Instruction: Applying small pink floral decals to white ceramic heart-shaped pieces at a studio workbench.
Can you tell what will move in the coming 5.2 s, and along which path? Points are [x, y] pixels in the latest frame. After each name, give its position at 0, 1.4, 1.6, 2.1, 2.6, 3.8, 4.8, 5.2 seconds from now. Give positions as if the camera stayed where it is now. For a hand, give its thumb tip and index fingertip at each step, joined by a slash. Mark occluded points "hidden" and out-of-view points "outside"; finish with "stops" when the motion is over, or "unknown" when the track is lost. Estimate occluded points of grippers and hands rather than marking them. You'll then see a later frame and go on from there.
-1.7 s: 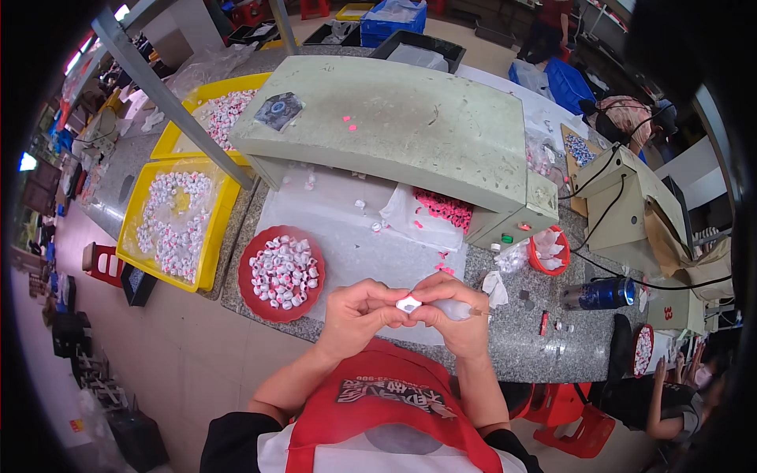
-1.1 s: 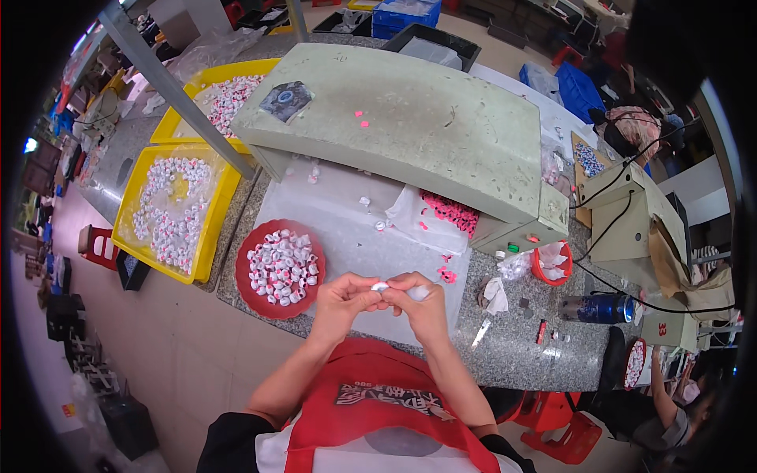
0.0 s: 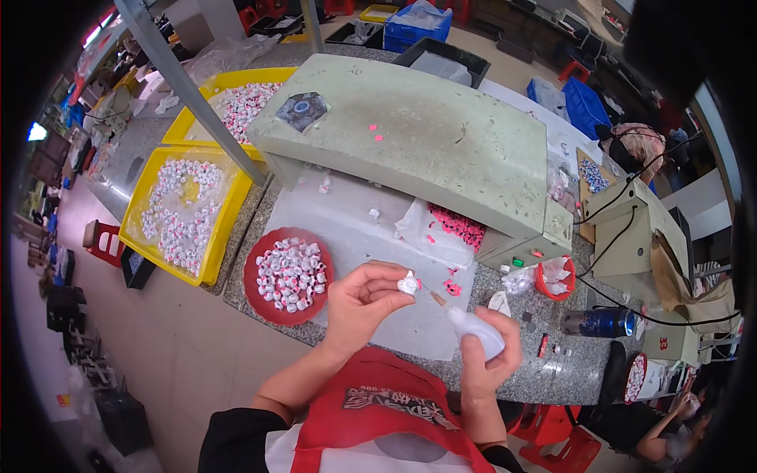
translucent glue squeeze bottle: [475, 332] [476, 355] [480, 356] [484, 340] [447, 281] [482, 337] [468, 347] [467, 335]
white cat-head bead: [408, 284] [417, 291] [417, 293] [418, 287] [419, 280] [425, 310] [426, 318] [422, 309]
left hand: [405, 297]/[401, 268] [414, 308]/[414, 279] [413, 310]/[414, 280] [415, 302]/[415, 274] [417, 292]/[416, 268] [417, 323]/[418, 301] [421, 329]/[429, 308] [411, 313]/[421, 294]
right hand: [462, 334]/[479, 311] [463, 346]/[474, 340] [465, 346]/[476, 340] [477, 331]/[485, 321] [443, 284]/[452, 277] [439, 329]/[446, 324] [435, 329]/[444, 318] [436, 324]/[442, 310]

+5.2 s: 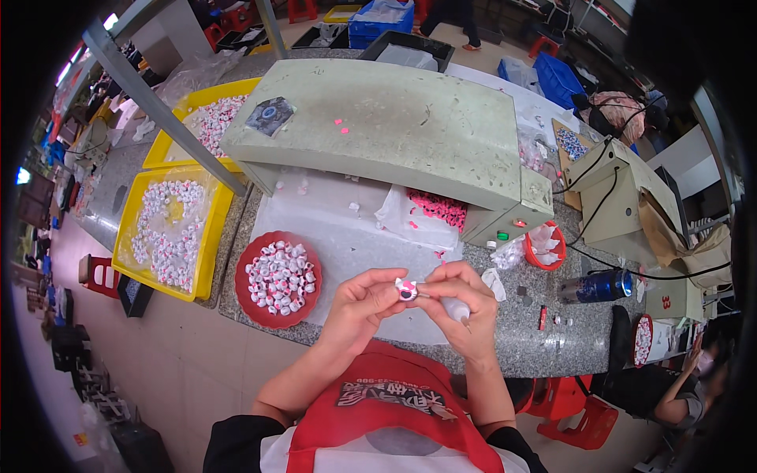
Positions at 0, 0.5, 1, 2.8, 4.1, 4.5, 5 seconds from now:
translucent glue squeeze bottle: [454, 309] [449, 305] [397, 292] [467, 305] [500, 335] [489, 359] [477, 353]
white cat-head bead: [406, 290] [402, 296] [362, 291] hidden hidden hidden hidden
white cat-head bead: hidden hidden hidden [406, 279] [410, 258] [415, 279] [412, 277]
left hand: [394, 294]/[402, 274] [396, 304]/[397, 288] [359, 296]/[360, 285] [396, 281]/[407, 274] [409, 275]/[408, 236] [411, 295]/[411, 259] [408, 294]/[408, 261]
right hand: [421, 301]/[424, 287] [408, 309]/[415, 290] [368, 297]/[369, 289] [460, 309]/[468, 291] [495, 337]/[507, 309] [470, 343]/[487, 330] [457, 337]/[473, 325]

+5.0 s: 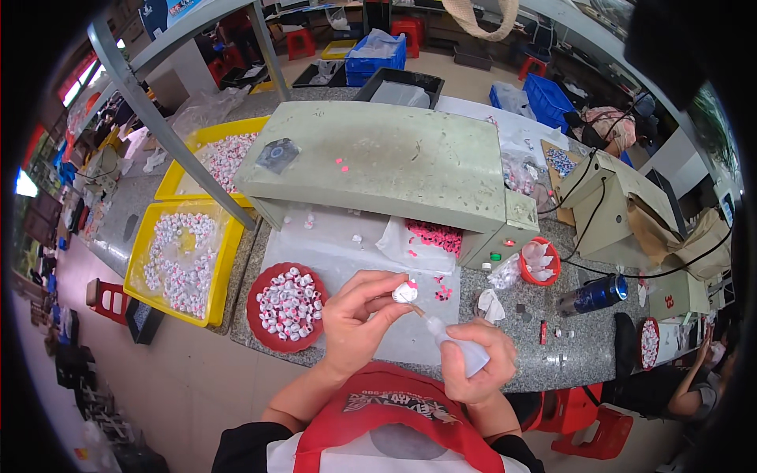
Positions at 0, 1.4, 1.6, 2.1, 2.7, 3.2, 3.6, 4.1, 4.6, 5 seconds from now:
translucent glue squeeze bottle: [464, 351] [469, 347] [469, 347] [470, 305] [455, 293] [460, 321] [455, 327] [455, 324] [447, 316] [450, 317]
white cat-head bead: [405, 291] [401, 291] [402, 291] [391, 284] [401, 294] [415, 310] [414, 314] [417, 311] [417, 302] [411, 315]
left hand: [403, 307]/[400, 277] [397, 309]/[397, 276] [397, 307]/[399, 276] [389, 297]/[389, 275] [400, 307]/[399, 285] [409, 319]/[413, 299] [407, 326]/[412, 304] [411, 317]/[417, 300] [403, 303]/[406, 287] [406, 325]/[404, 305]
right hand: [445, 339]/[457, 326] [452, 332]/[464, 324] [453, 333]/[462, 324] [463, 309]/[465, 298] [446, 296]/[450, 292] [428, 321]/[433, 315] [420, 323]/[426, 311] [424, 321]/[428, 309] [418, 310]/[423, 296] [418, 320]/[420, 307]

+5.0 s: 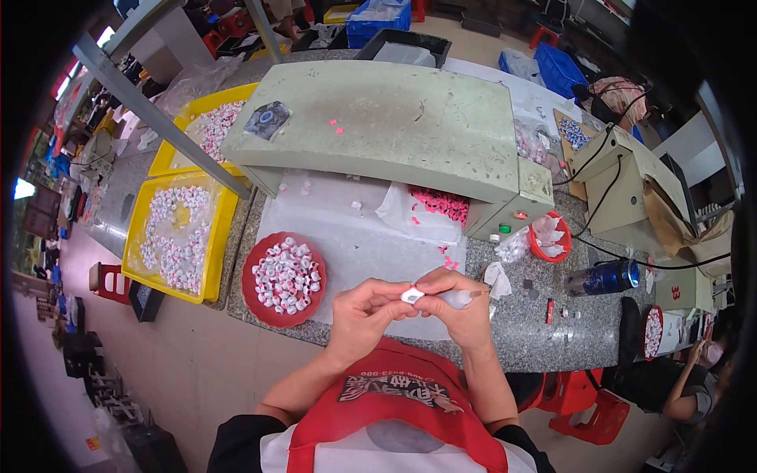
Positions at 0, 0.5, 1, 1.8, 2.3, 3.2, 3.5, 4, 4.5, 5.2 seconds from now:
translucent glue squeeze bottle: [455, 299] [442, 288] [397, 272] [480, 311] [459, 316] [456, 308] [459, 289] [469, 350] [457, 346] [459, 348]
white cat-head bead: [412, 296] [400, 286] [364, 276] hidden hidden hidden hidden hidden hidden hidden
white cat-head bead: hidden hidden hidden hidden hidden [374, 245] [389, 259] [404, 283] [396, 280] [397, 281]
left hand: [406, 306]/[404, 284] [396, 295]/[395, 277] [363, 283]/[361, 271] [346, 155]/[335, 142] [372, 134]/[356, 119] [383, 253]/[373, 238] [378, 266]/[390, 241] [399, 298]/[395, 272] [395, 296]/[385, 267] [393, 295]/[389, 270]
right hand: [419, 302]/[421, 287] [407, 291]/[406, 278] [371, 277]/[372, 276] [468, 301]/[474, 297] [463, 302]/[465, 304] [441, 305]/[446, 301] [444, 290]/[457, 269] [451, 350]/[464, 329] [439, 337]/[451, 322] [440, 336]/[452, 323]

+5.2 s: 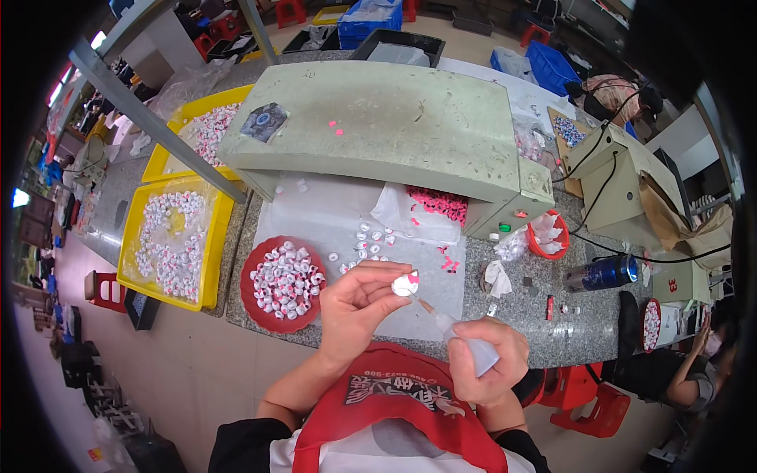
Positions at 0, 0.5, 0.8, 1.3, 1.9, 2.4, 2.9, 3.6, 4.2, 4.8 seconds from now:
translucent glue squeeze bottle: [472, 349] [474, 348] [476, 347] [478, 342] [458, 296] [513, 283] [506, 309] [474, 335] [455, 273] [468, 289]
white cat-head bead: [406, 284] [404, 286] [400, 283] [397, 280] [394, 277] [435, 298] [451, 304] [394, 258] [407, 285] [417, 287]
crumpled white tissue: [498, 278] [498, 278] [498, 278] [498, 278] [498, 278] [489, 280] [480, 280] [453, 305] [521, 306] [521, 306]

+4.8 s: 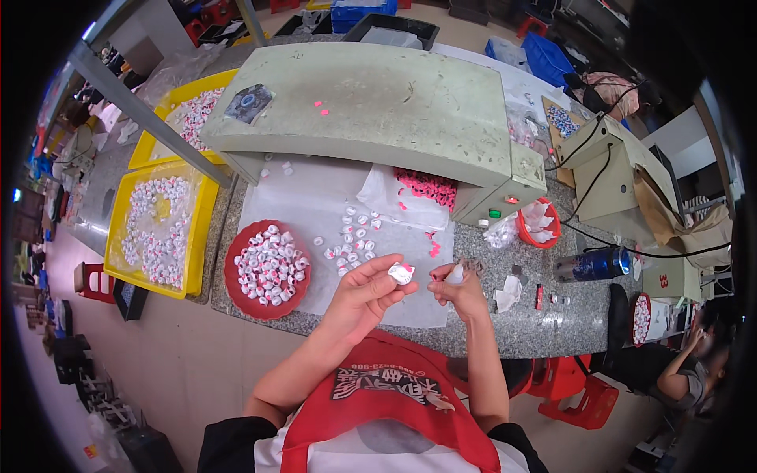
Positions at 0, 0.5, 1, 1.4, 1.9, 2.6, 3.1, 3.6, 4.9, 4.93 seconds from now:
translucent glue squeeze bottle: [455, 277] [454, 286] [503, 306] [504, 322] [482, 336] [484, 314] [527, 291] [418, 291] [459, 309] [459, 308]
white cat-head bead: [401, 273] [404, 274] [428, 290] [427, 294] [427, 309] [415, 295] [392, 294] [392, 295] [410, 298] [410, 298]
crumpled white tissue: [509, 293] [509, 293] [509, 297] [497, 310] [475, 351] [472, 309] [500, 280] [510, 273] stops
small pink bow: hidden hidden [429, 298] [429, 298] [429, 298] [429, 298] [429, 298] hidden [407, 303] [407, 303]
left hand: [389, 278]/[398, 257] [388, 279]/[398, 256] [419, 299]/[428, 271] [420, 304]/[427, 277] [420, 322]/[423, 290] [408, 303]/[415, 276] [388, 308]/[389, 278] [387, 308]/[388, 279] [403, 310]/[407, 285] [403, 310]/[407, 286]
right hand: [432, 285]/[432, 275] [433, 287]/[438, 284] [497, 306]/[503, 306] [469, 325]/[480, 312] [436, 326]/[454, 317] [448, 304]/[457, 298] [523, 281]/[527, 279] [413, 296]/[417, 288] [423, 309]/[429, 305] [423, 309]/[430, 305]

